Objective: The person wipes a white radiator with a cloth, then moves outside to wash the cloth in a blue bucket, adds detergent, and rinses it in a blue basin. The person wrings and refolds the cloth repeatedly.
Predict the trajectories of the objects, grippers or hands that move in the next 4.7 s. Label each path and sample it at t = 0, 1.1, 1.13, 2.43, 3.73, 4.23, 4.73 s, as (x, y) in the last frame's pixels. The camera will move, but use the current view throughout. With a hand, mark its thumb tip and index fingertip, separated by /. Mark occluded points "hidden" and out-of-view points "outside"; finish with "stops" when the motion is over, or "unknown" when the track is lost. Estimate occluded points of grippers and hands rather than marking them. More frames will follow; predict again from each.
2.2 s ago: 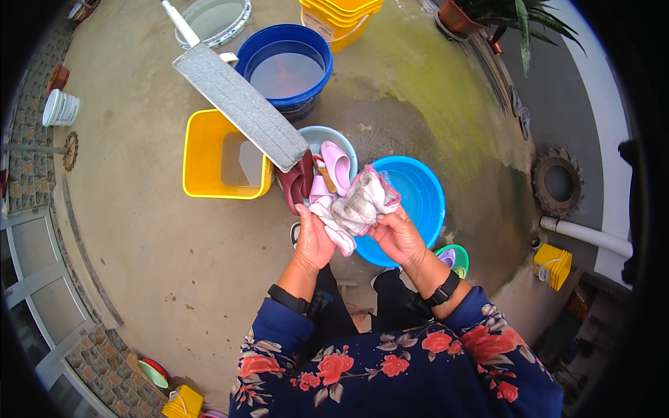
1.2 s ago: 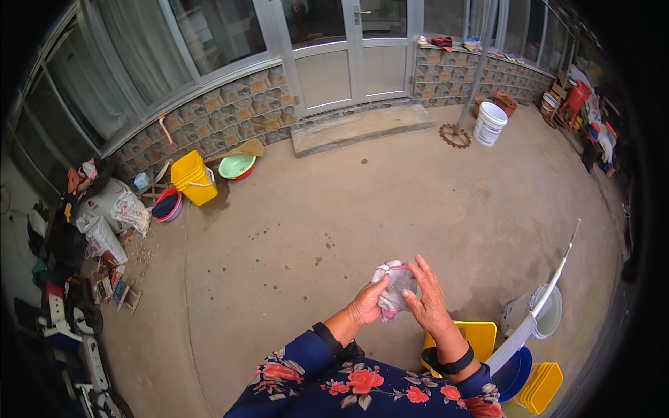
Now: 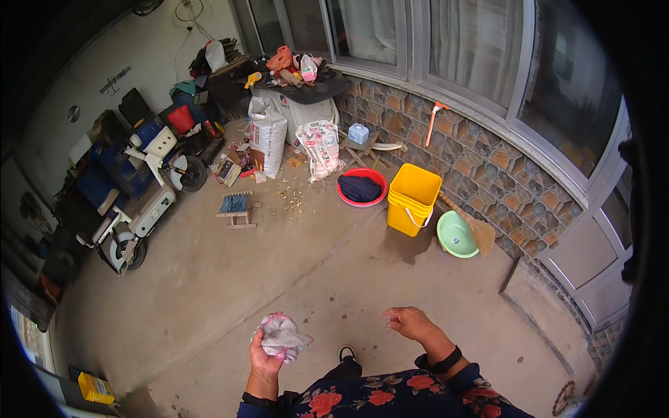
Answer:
white cloth with pink trim: (281, 336) (320, 139) (321, 139) (317, 140) (355, 109) (350, 105) (323, 129)
left hand: (259, 332)/(276, 318) (313, 134)/(321, 140) (313, 134)/(321, 140) (315, 136)/(320, 145) (349, 108)/(361, 110) (343, 103)/(360, 107) (314, 119)/(332, 120)
right hand: (388, 327)/(387, 317) (367, 128)/(368, 127) (366, 129)/(366, 128) (366, 147)/(368, 147) (350, 110)/(349, 107) (347, 106)/(344, 102) (329, 127)/(328, 124)

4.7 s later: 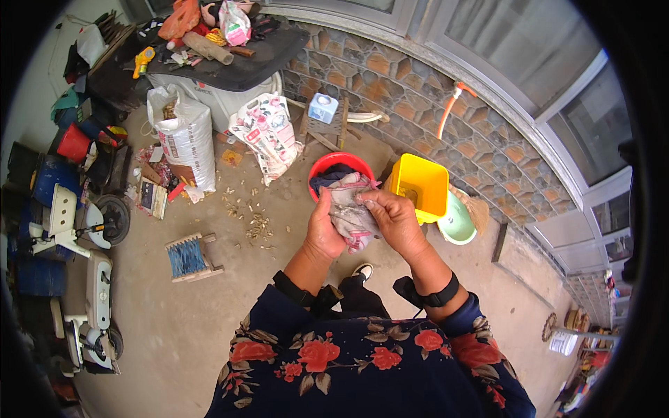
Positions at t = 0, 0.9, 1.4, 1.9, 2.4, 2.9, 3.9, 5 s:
white cloth with pink trim: (352, 210) (517, 292) (520, 294) (511, 302) (522, 326) (520, 401) outside outside
left hand: (322, 183)/(360, 178) (508, 266)/(526, 273) (521, 274)/(530, 278) (518, 293)/(521, 288) (518, 300)/(528, 309) (527, 374)/(526, 390) outside outside
right hand: (368, 208)/(363, 198) (509, 302)/(514, 295) (515, 293)/(516, 291) (525, 289)/(519, 292) (516, 336)/(525, 325) (513, 397)/(523, 389) outside outside

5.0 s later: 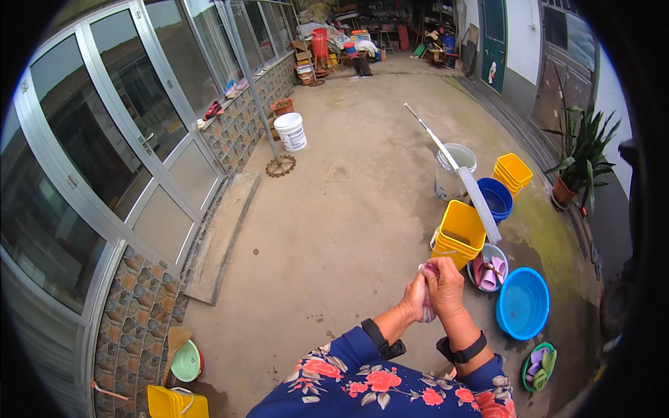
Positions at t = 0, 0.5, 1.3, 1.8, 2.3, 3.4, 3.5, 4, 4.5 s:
white cloth with pink trim: (428, 293) (454, 253) (506, 231) (522, 235) (513, 225) (555, 233) (556, 227) (571, 231) (566, 225)
left hand: (423, 267)/(437, 271) (450, 230)/(459, 233) (504, 208)/(509, 211) (519, 222)/(525, 222) (517, 207)/(520, 208) (551, 219)/(556, 229) (553, 221)/(557, 231) (565, 215)/(570, 229) (565, 206)/(571, 221)
right hand: (426, 272)/(431, 264) (456, 223)/(460, 216) (511, 204)/(510, 198) (529, 225)/(533, 216) (517, 203)/(518, 191) (563, 217)/(566, 210) (559, 221)/(561, 213) (583, 221)/(582, 221) (579, 215)/(577, 220)

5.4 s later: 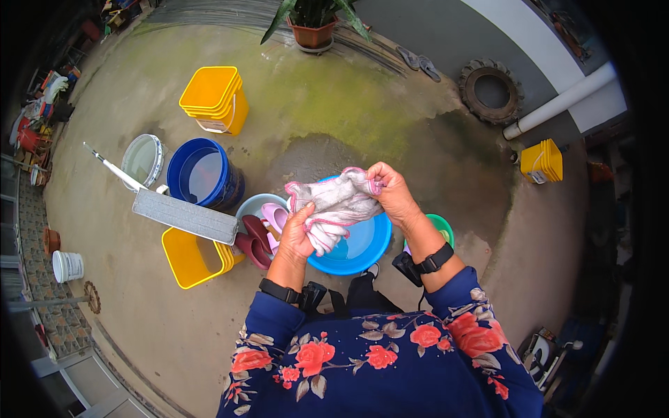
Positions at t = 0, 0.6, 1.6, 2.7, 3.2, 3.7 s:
white cloth with pink trim: (334, 207) (311, 239) (334, 238) (331, 237) (333, 252) (330, 259)
left hand: (314, 204)/(326, 190) (299, 240)/(305, 231) (323, 236)/(323, 233) (320, 236)/(328, 229) (325, 252)/(326, 239) (332, 243)/(338, 243)
right hand: (358, 189)/(362, 174) (327, 213)/(324, 195) (348, 214)/(347, 218) (335, 209)/(337, 203) (340, 233)/(341, 234) (326, 253)/(331, 249)

